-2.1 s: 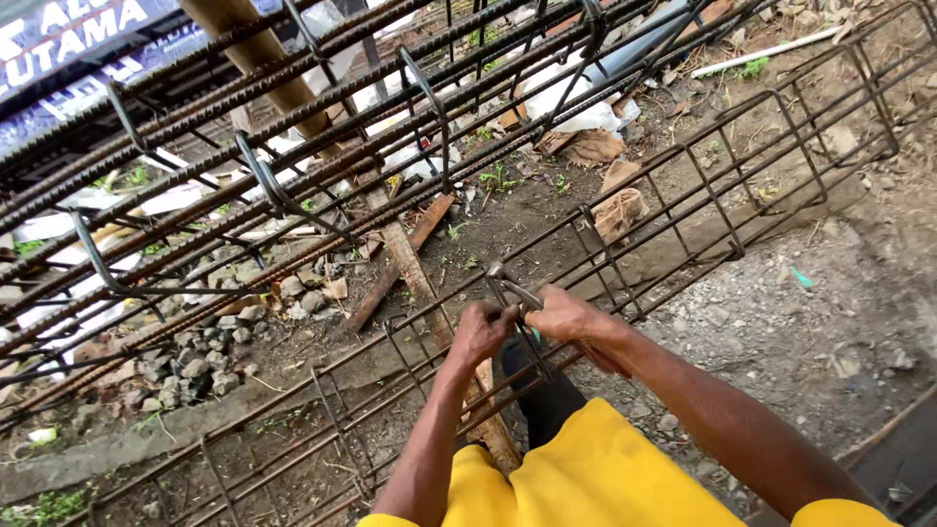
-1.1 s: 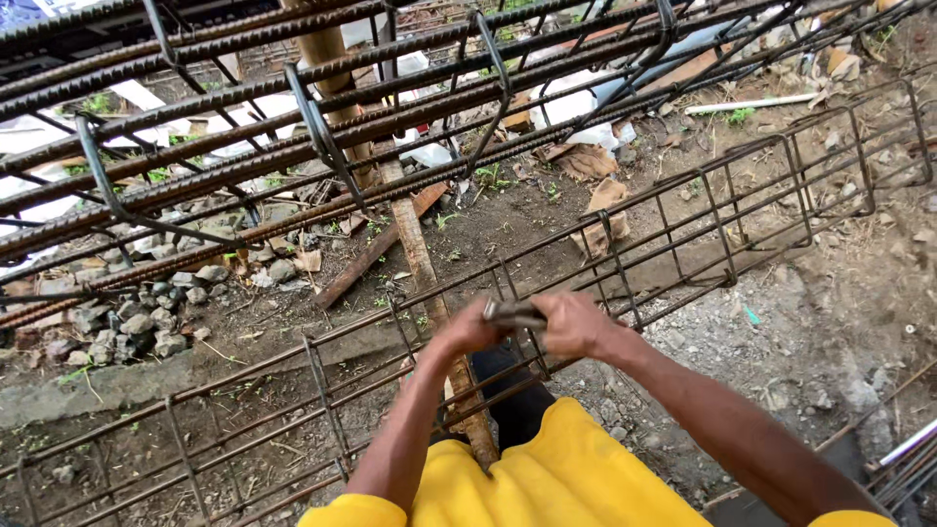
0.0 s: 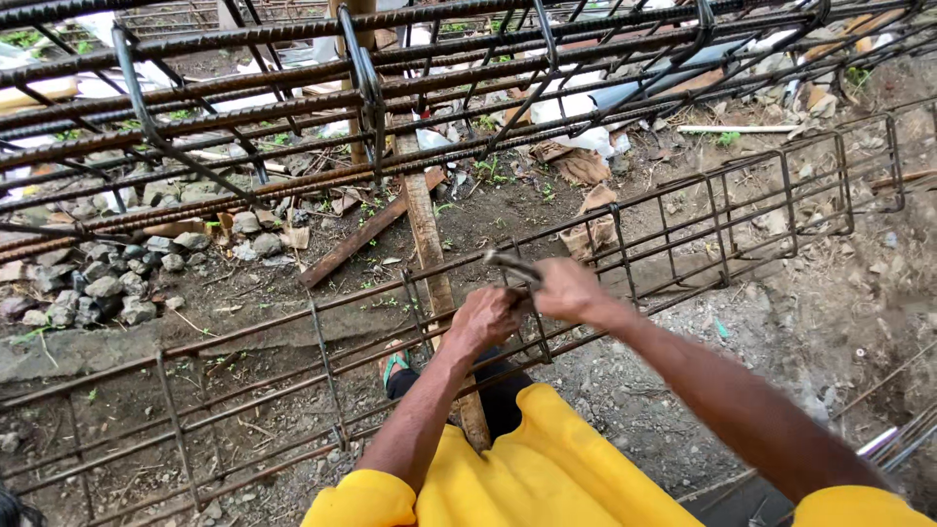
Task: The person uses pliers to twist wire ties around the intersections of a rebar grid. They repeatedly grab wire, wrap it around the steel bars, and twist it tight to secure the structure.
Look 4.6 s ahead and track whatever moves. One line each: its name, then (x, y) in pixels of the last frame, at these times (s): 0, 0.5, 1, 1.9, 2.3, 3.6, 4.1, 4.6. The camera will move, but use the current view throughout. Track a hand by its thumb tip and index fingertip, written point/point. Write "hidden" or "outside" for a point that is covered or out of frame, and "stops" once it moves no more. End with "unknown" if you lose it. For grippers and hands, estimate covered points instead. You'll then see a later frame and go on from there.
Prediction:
red-handled pliers: (545, 281) (633, 363) (626, 328) (614, 302) (614, 289) (630, 287) (605, 493) (579, 511)
left hand: (525, 307)/(521, 311) (511, 322)/(514, 296) (511, 326)/(516, 299) (597, 313)/(591, 301) (613, 315)/(599, 299) (632, 290)/(620, 289) (573, 478)/(562, 484) (597, 525)/outside
right hand: (548, 303)/(538, 284) (601, 360)/(593, 345) (619, 330)/(590, 321) (634, 330)/(610, 306) (644, 297)/(636, 267) (653, 291)/(664, 276) (646, 519)/(645, 510) (607, 516)/(609, 504)

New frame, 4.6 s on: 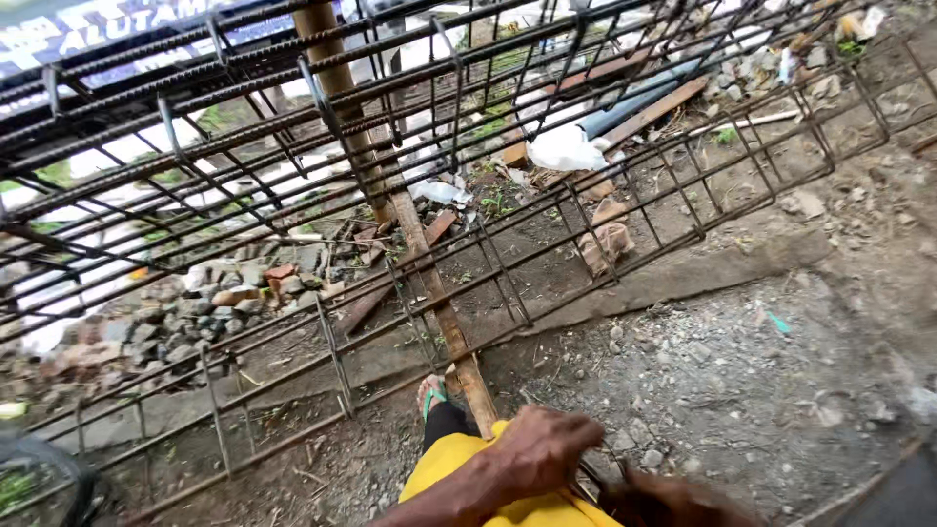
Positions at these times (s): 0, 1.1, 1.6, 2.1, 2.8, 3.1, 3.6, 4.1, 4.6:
red-handled pliers: (608, 490) (638, 497) (545, 410) (508, 295) (480, 309) (494, 307) (543, 372) (550, 364) (526, 362)
left hand: (574, 442)/(583, 443) (595, 489)/(602, 481) (469, 384)/(478, 383) (393, 291)/(393, 255) (385, 293)/(394, 244) (397, 287)/(390, 245) (410, 287)/(406, 250) (305, 294)/(311, 293) (323, 308)/(325, 298)
right hand: (639, 492)/(638, 478) (628, 481)/(597, 468) (506, 424)/(517, 435) (468, 291)/(481, 298) (443, 290)/(454, 282) (457, 288)/(468, 287) (508, 350)/(518, 362) (518, 335)/(528, 341) (496, 338)/(507, 345)

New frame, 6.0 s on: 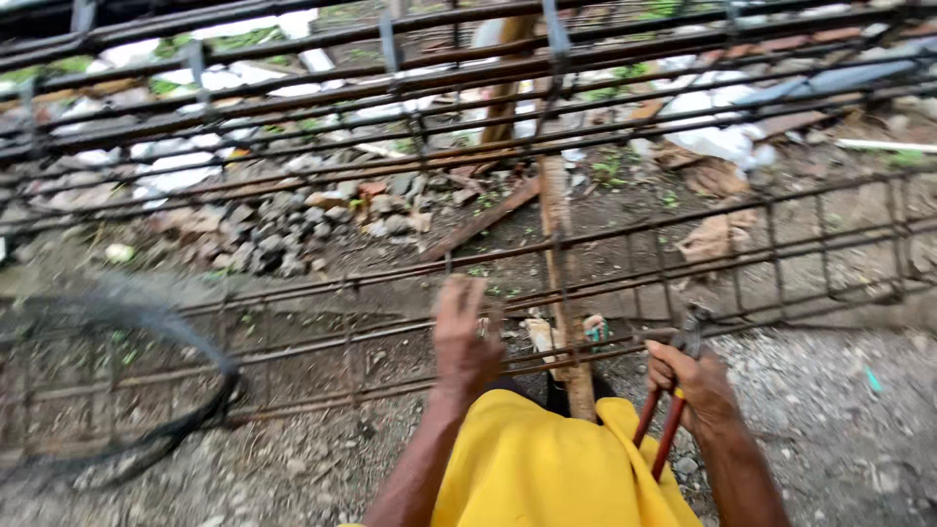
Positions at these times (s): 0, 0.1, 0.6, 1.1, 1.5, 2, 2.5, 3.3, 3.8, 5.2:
red-handled pliers: (674, 392) (671, 389) (649, 330) (625, 269) (619, 255) (609, 242) (621, 214) (589, 210) (578, 194) (931, 276)
left hand: (500, 308)/(483, 282) (560, 298)/(535, 297) (570, 294)/(549, 298) (535, 250)/(531, 253) (536, 243)/(533, 243) (537, 229)/(534, 234) (533, 235)/(533, 236) (559, 229)/(546, 224) (560, 236)/(534, 215) (553, 206)/(549, 208)
right hand: (648, 345)/(663, 358) (646, 343)/(658, 352) (618, 296)/(620, 307) (583, 253)/(594, 262) (582, 249)/(594, 257) (579, 249)/(576, 245) (587, 239)/(577, 224) (572, 231)/(542, 216) (550, 217)/(548, 207) outside/(905, 245)

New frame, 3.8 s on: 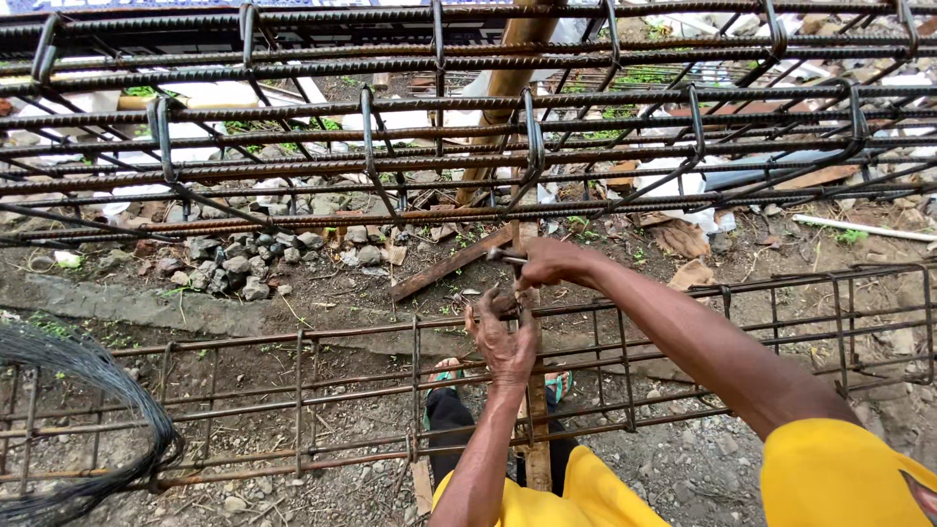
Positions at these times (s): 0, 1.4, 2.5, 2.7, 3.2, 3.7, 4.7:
red-handled pliers: (549, 263) (867, 394) (597, 245) (600, 244) (598, 248) (594, 241) (585, 233)
left hand: (528, 311)/(503, 289) (522, 279)/(519, 278) (512, 263)/(512, 256) (512, 262)/(511, 256) (509, 260)/(497, 258) (519, 261)/(521, 260) (526, 259)/(526, 260)
right hand: (520, 284)/(518, 272) (880, 419)/(845, 360) (604, 250)/(578, 257) (608, 254)/(578, 261) (617, 271)/(577, 266) (615, 254)/(573, 265) (610, 241)/(562, 264)

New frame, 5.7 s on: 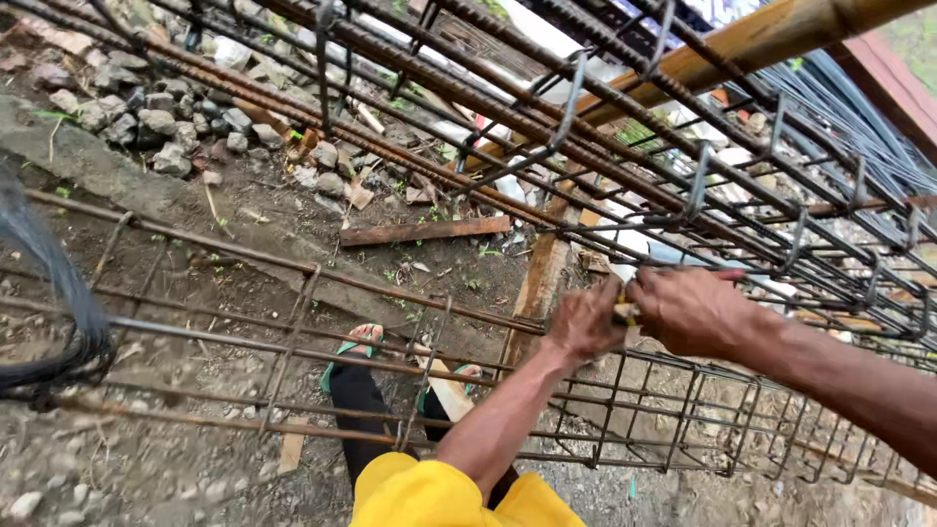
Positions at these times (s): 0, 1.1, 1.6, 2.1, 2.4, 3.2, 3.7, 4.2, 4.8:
red-handled pliers: (644, 302) (640, 326) (641, 343) (632, 317) (628, 310) (634, 303) (642, 313) (642, 321) (632, 318)
left hand: (624, 328)/(618, 300) (628, 329)/(625, 309) (638, 330)/(635, 317) (623, 304)/(620, 282) (615, 333)/(613, 294) (539, 431)/(516, 387) (556, 415)/(517, 394) (594, 387)/(581, 343) (619, 352)/(610, 315)
right hand: (647, 333)/(644, 310) (655, 351)/(640, 321) (682, 368)/(671, 361) (660, 329)/(648, 317) (661, 335)/(660, 293) (656, 321)/(640, 284) (665, 322)/(651, 293) (671, 340)/(686, 345) (677, 340)/(650, 297)

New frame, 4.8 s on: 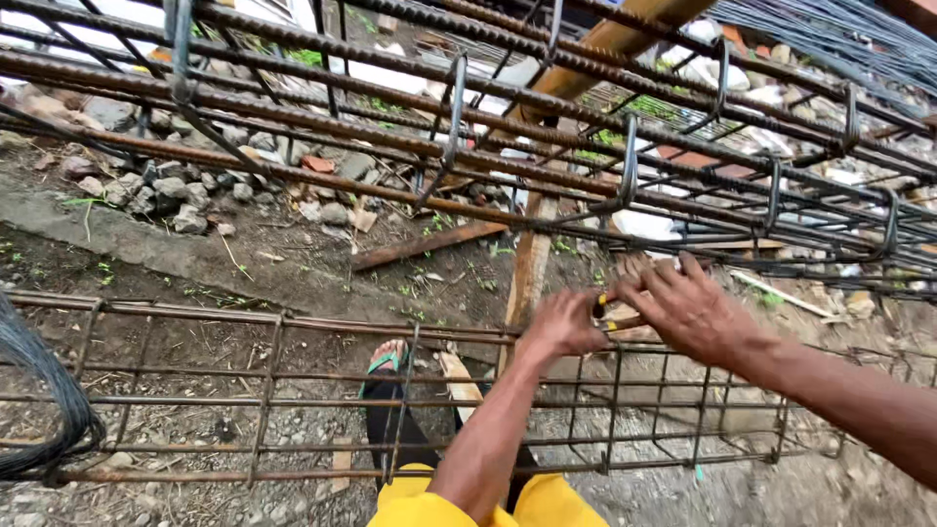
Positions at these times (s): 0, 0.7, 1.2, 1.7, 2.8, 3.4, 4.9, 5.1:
red-handled pliers: (615, 310) (618, 311) (613, 313) (617, 324) (619, 355) (617, 349) (608, 306) (601, 309)
left hand: (610, 347)/(599, 308) (592, 326)/(597, 300) (589, 333)/(588, 306) (603, 329)/(583, 300) (593, 359)/(599, 345) (598, 350)/(600, 339) (576, 305)/(590, 301) (579, 304)/(592, 304)
right hand: (661, 329)/(623, 288) (668, 321)/(626, 303) (659, 325)/(622, 307) (638, 333)/(616, 318) (833, 399)/(837, 426) (841, 371)/(854, 340) (658, 320)/(631, 290) (651, 312)/(620, 284)

